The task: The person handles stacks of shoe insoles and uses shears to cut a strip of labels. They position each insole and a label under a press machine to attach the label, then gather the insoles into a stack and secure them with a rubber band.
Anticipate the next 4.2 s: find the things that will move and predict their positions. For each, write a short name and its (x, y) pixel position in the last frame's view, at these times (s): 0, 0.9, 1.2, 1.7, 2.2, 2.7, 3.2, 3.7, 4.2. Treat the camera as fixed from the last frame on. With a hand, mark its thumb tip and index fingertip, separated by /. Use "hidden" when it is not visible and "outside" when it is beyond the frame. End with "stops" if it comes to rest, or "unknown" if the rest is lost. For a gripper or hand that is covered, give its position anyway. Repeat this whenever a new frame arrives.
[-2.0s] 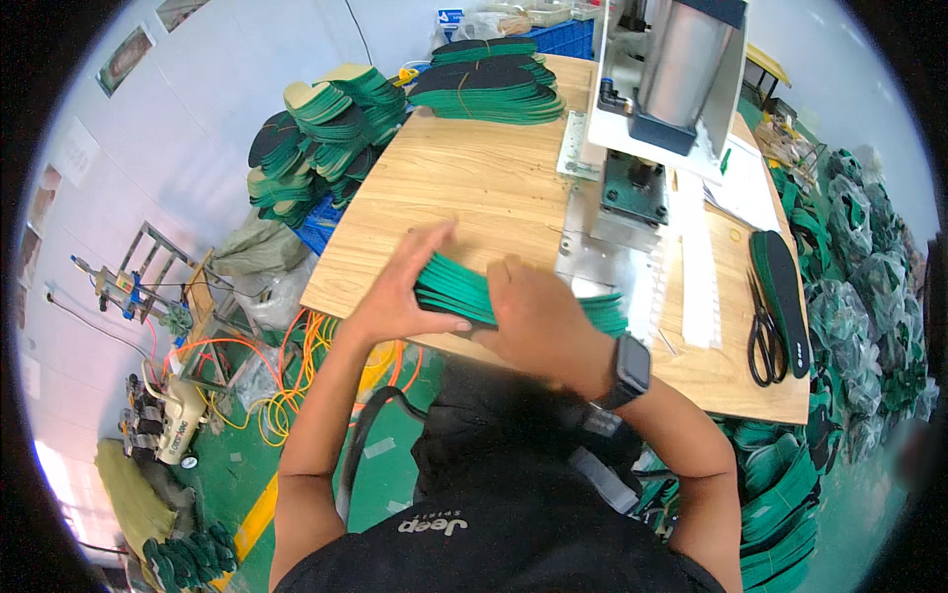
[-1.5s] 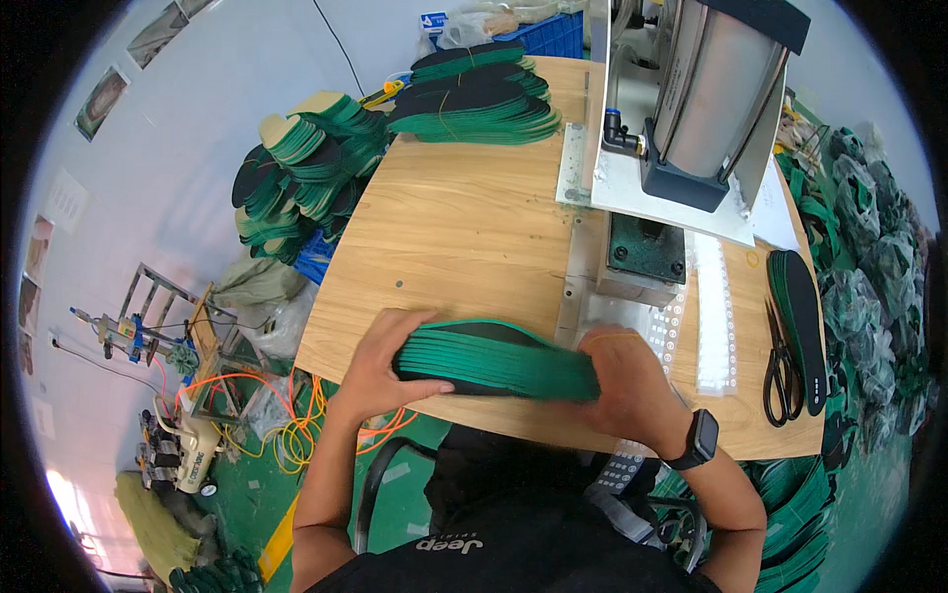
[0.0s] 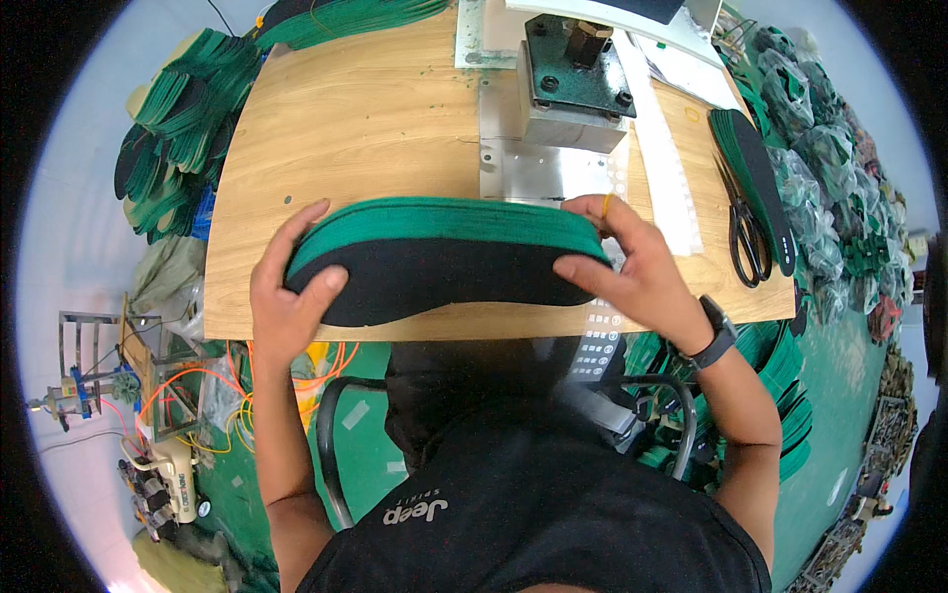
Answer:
stack of black and green insoles: (447, 259) (439, 240) (445, 240) (456, 176) (456, 170) stops
clear strip of printed labels: (598, 334) (598, 334) (598, 334) (598, 334) (598, 334) (598, 334) (614, 323) (616, 329) (583, 318)
left hand: (348, 270)/(326, 216) (350, 305)/(325, 197) (359, 293)/(310, 174) (375, 234)/(336, 125) (374, 220)/(342, 120) (276, 202)/(261, 155) (576, 247)/(580, 263) (576, 349)/(587, 326) (553, 298)/(558, 307)
right hand: (559, 272)/(571, 209) (566, 290)/(579, 206) (566, 278)/(578, 203) (564, 200)/(577, 170) (565, 197)/(579, 163) (619, 146)/(643, 123) (593, 353)/(585, 347) (621, 303)/(608, 314) (749, 254)/(763, 241)

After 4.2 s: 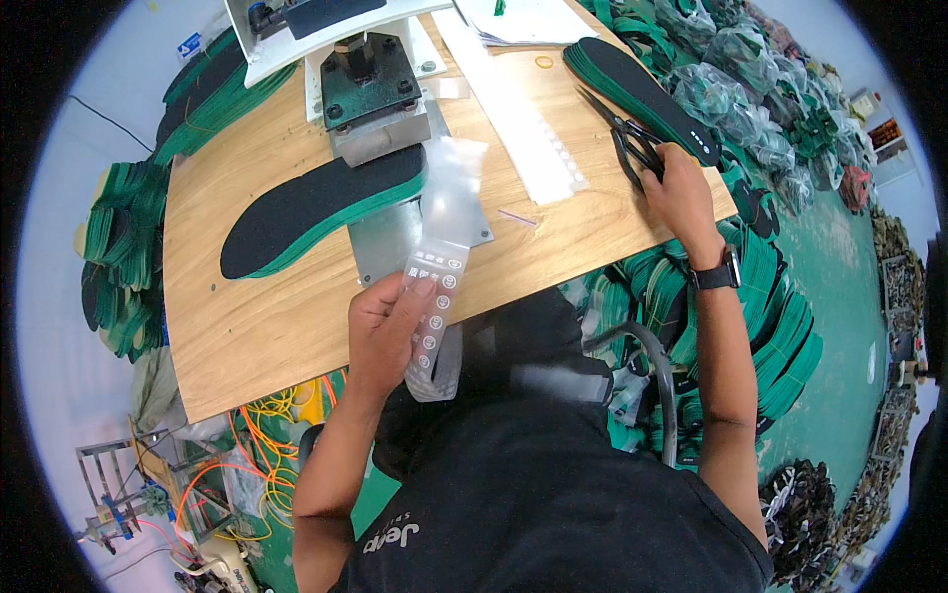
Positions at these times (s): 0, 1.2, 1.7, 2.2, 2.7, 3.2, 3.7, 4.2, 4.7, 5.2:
clear strip of printed labels: (437, 296) (446, 318) (458, 331) (570, 339) (442, 323) (371, 257) (392, 222) (387, 228) (386, 235) (397, 246)
black shears: (633, 144) (572, 368) (595, 332) (657, 169) (641, 161) stops
left hand: (425, 289)/(438, 295) (465, 302)/(468, 298) (470, 309)/(475, 314) (563, 340)/(563, 330) (431, 299)/(459, 286) (330, 244)/(348, 217) (353, 211)/(332, 163) (353, 209)/(330, 165) (347, 213)/(327, 160) (302, 194)/(302, 190)
right hand: (652, 167)/(662, 149) (568, 416)/(522, 337) (581, 367)/(561, 317) (667, 196)/(678, 141) (473, 371)/(471, 337) (417, 256)/(415, 277) (420, 192)/(415, 212) (419, 192)/(412, 206) (414, 187)/(413, 210) (431, 233)/(429, 258)

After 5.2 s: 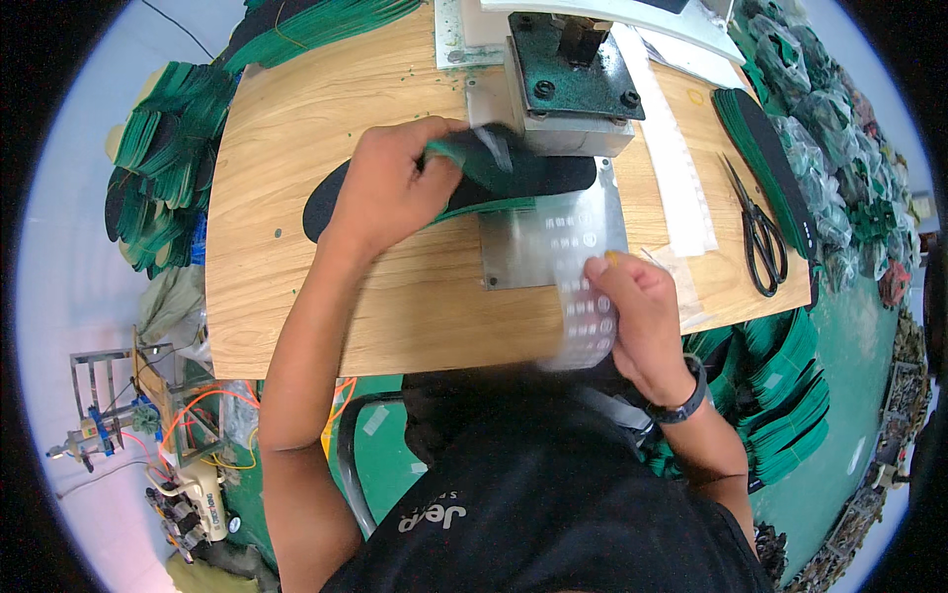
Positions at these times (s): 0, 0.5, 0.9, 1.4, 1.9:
clear strip of printed labels: (582, 282) (570, 253) (568, 266) (594, 271) (572, 257)
left hand: (443, 160)/(441, 153) (437, 157)/(436, 156) (487, 179)/(470, 116) (459, 158)/(460, 120) (426, 144)/(432, 131)
right hand: (593, 261)/(584, 287) (578, 195)/(572, 218) (576, 190)/(570, 217) (604, 236)/(594, 255) (578, 201)/(568, 219)

